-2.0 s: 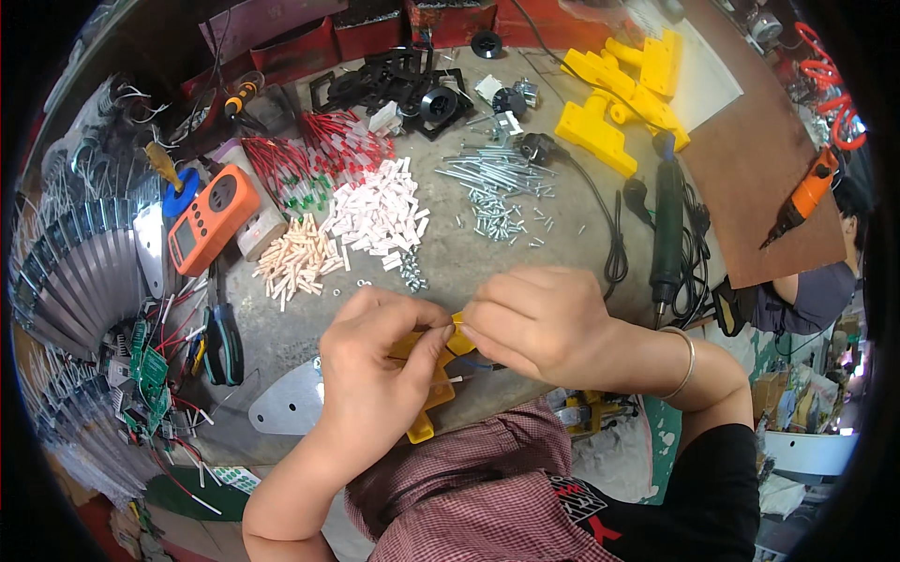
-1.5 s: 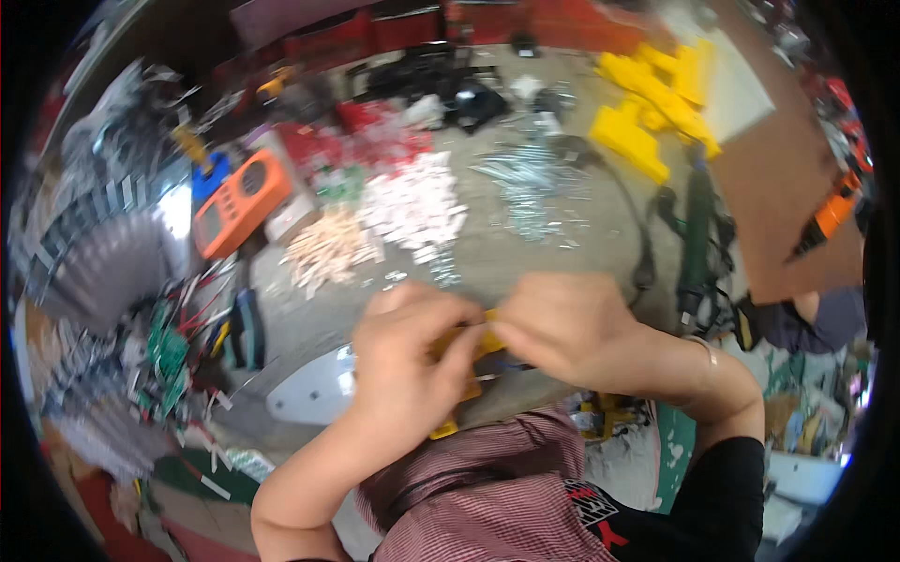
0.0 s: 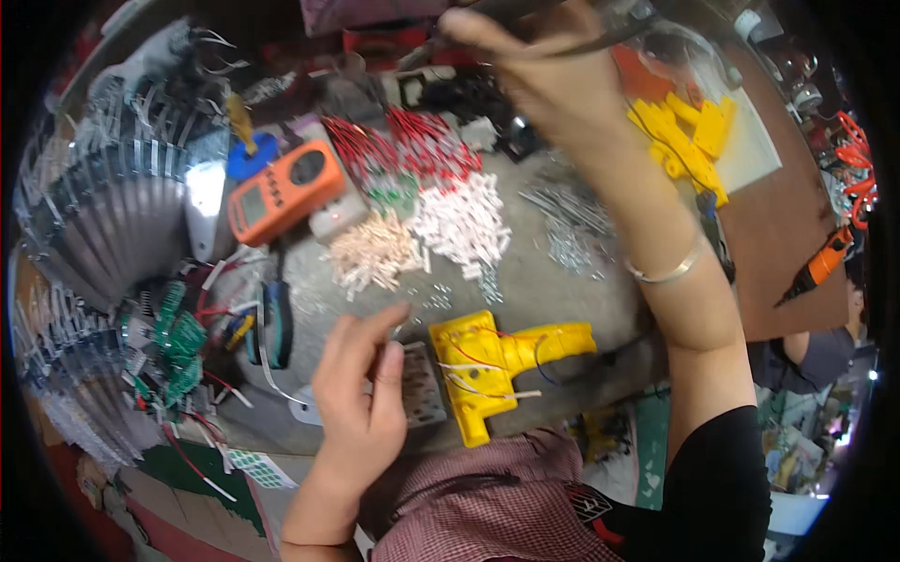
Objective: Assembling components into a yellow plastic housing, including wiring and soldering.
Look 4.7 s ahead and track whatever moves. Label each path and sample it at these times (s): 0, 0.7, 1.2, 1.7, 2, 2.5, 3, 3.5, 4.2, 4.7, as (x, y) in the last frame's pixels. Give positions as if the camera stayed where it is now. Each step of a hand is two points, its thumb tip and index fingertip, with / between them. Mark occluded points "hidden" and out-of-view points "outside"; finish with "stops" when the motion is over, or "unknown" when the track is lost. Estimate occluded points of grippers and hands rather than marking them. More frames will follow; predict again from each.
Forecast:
black and orange soldering iron: (485, 20) (680, 269) (668, 264) (691, 259) (650, 312) (617, 311) (620, 306) (648, 331) (605, 332) (616, 332)
thin silver solder wire: (267, 368) (525, 333) (529, 333) (391, 371) (305, 388) (322, 388) (468, 362) (453, 383) (299, 403) (293, 351)
left hand: (396, 346)/(400, 321) (498, 325)/(510, 316) (503, 331)/(512, 320) (468, 352)/(496, 323) (442, 369)/(467, 339) (453, 359)/(476, 332) (428, 368)/(450, 340) (409, 393)/(426, 374) (430, 394)/(451, 371) (311, 349)/(313, 332)
right hand: (461, 16)/(476, 9) (691, 208)/(674, 198) (677, 206)/(671, 204) (696, 200)/(689, 205) (664, 274)/(663, 256) (622, 265)/(624, 257) (625, 261)/(626, 256) (663, 279)/(654, 273) (623, 277)/(619, 269) (627, 281)/(626, 272)

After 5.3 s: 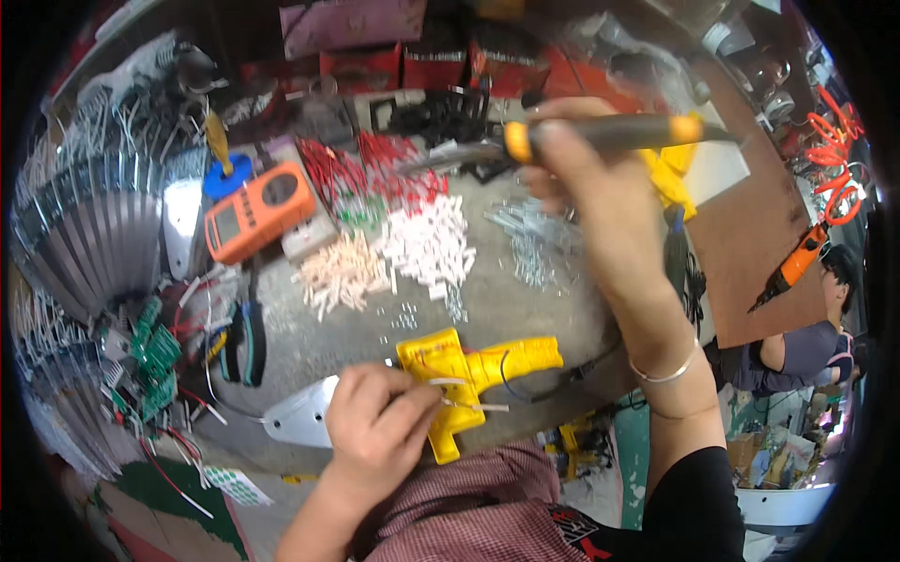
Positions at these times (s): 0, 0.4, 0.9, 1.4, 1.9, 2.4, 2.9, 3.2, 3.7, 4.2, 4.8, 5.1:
black and orange soldering iron: (517, 142) (376, 112) (335, 119) stops
short white insulating sleeve: hidden hidden hidden hidden hidden hidden hidden hidden (455, 338) (437, 367) (436, 375) (435, 380)
black power cord: (602, 358) (610, 342) (621, 319) (622, 325) (615, 325) (610, 307) stops
left hand: (429, 405)/(429, 390) (443, 412)/(448, 400) (432, 409)/(437, 399) (435, 416)/(439, 407) (435, 415)/(447, 403) (433, 394)/(441, 376) (438, 390)/(443, 382) (425, 369)/(419, 368) (426, 365)/(422, 366) (429, 379)/(422, 372) (427, 385)/(425, 372) (427, 392)/(428, 375)
right hand: (546, 121)/(537, 124) (377, 108)/(371, 89) (489, 423)/(500, 401) (486, 407)/(498, 398) (476, 400)/(494, 397) (501, 412)/(507, 405) (442, 306)/(443, 294) (453, 331)/(451, 320) (458, 341)/(451, 331) (453, 363)/(448, 352) (457, 329)/(461, 325) (442, 290)/(443, 281)

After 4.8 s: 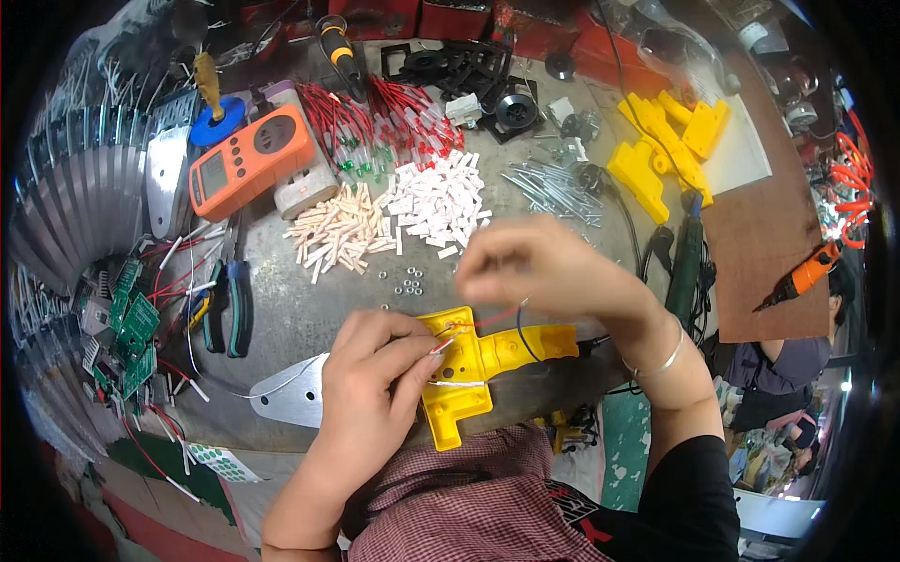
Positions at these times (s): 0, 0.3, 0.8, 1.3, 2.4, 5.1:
yellow plastic housing with metal plate: (456, 367) (461, 366) (486, 363) (501, 357) (478, 367) (425, 361)
short white insulating sleeve: hidden hidden (524, 337) (558, 297) (505, 304) (505, 304)
black power cord: (643, 267) (643, 267) (643, 267) (653, 272) (638, 286) (638, 286)
left hand: (431, 357)/(429, 343) (431, 365)/(432, 347) (493, 377)/(476, 333) (482, 339)/(487, 328) (491, 382)/(462, 322) (350, 415)/(305, 329)
right hand: (469, 297)/(473, 292) (450, 251)/(452, 241) (525, 350)/(519, 326) (554, 306)/(551, 290) (571, 375)/(588, 328) (571, 428)/(557, 403)

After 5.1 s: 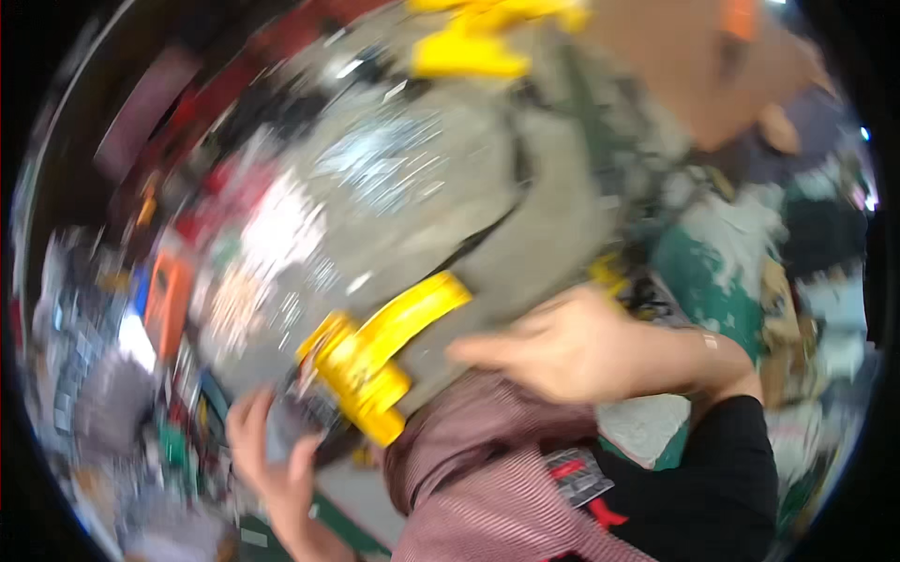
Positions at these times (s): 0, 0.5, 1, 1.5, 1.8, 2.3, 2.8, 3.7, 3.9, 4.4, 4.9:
small white and metal thermostat switch: hidden hidden hidden hidden hidden hidden (441, 450) (411, 408) (381, 428) (351, 400) (343, 391)
left hand: (323, 445)/(259, 401) (371, 439)/(270, 377) (379, 444)/(276, 380) (323, 375)/(263, 344) (325, 370)/(257, 343) (331, 373)/(249, 354) (418, 445)/(389, 422) (420, 433)/(362, 404) (420, 434)/(355, 405) (422, 447)/(406, 409) (415, 446)/(398, 407)
right hand: (506, 363)/(455, 352) (466, 367)/(413, 353) (417, 379)/(391, 373) (363, 437)/(340, 419) (381, 465)/(364, 438) (362, 448)/(378, 449) (436, 469)/(393, 426) (427, 439)/(424, 389) (412, 425)/(364, 404) (390, 394)/(331, 381) (340, 314)/(313, 310)

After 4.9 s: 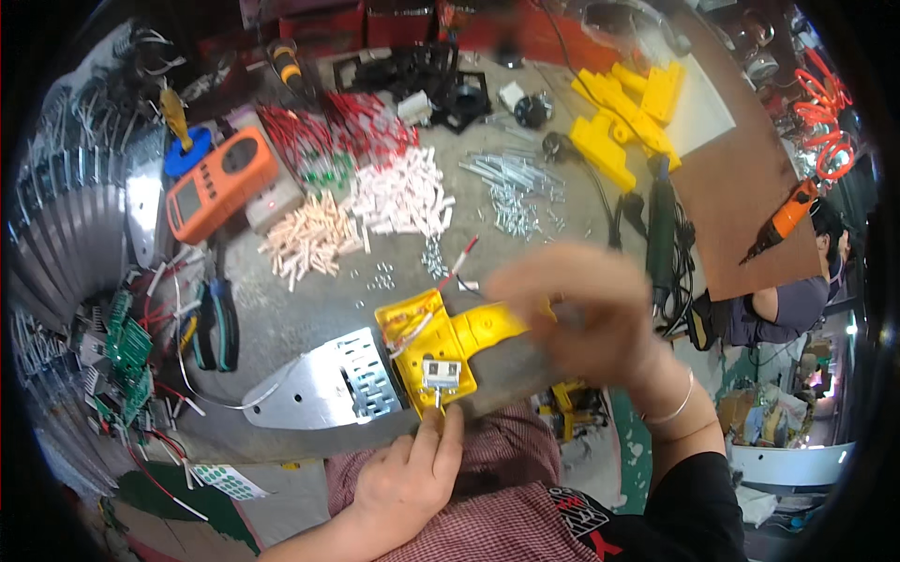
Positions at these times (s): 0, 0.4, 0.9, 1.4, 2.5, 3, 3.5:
black and orange soldering iron: (290, 73) (318, 58) (596, 233) (533, 256) (524, 257) stops
thin silver solder wire: (194, 393) (194, 393) (233, 364) (380, 372) (382, 362) (388, 362) hidden
left hand: (437, 452)/(451, 409) (367, 434)/(366, 414) (245, 371)/(247, 361) (365, 385)/(371, 368) (362, 381)/(368, 367) (367, 377)/(366, 368) unknown
right hand: (516, 307)/(503, 291) (319, 71)/(302, 45) (626, 172)/(598, 177) (555, 200)/(544, 219) (546, 203)/(536, 221) (552, 207)/(542, 215) (552, 212)/(539, 218)

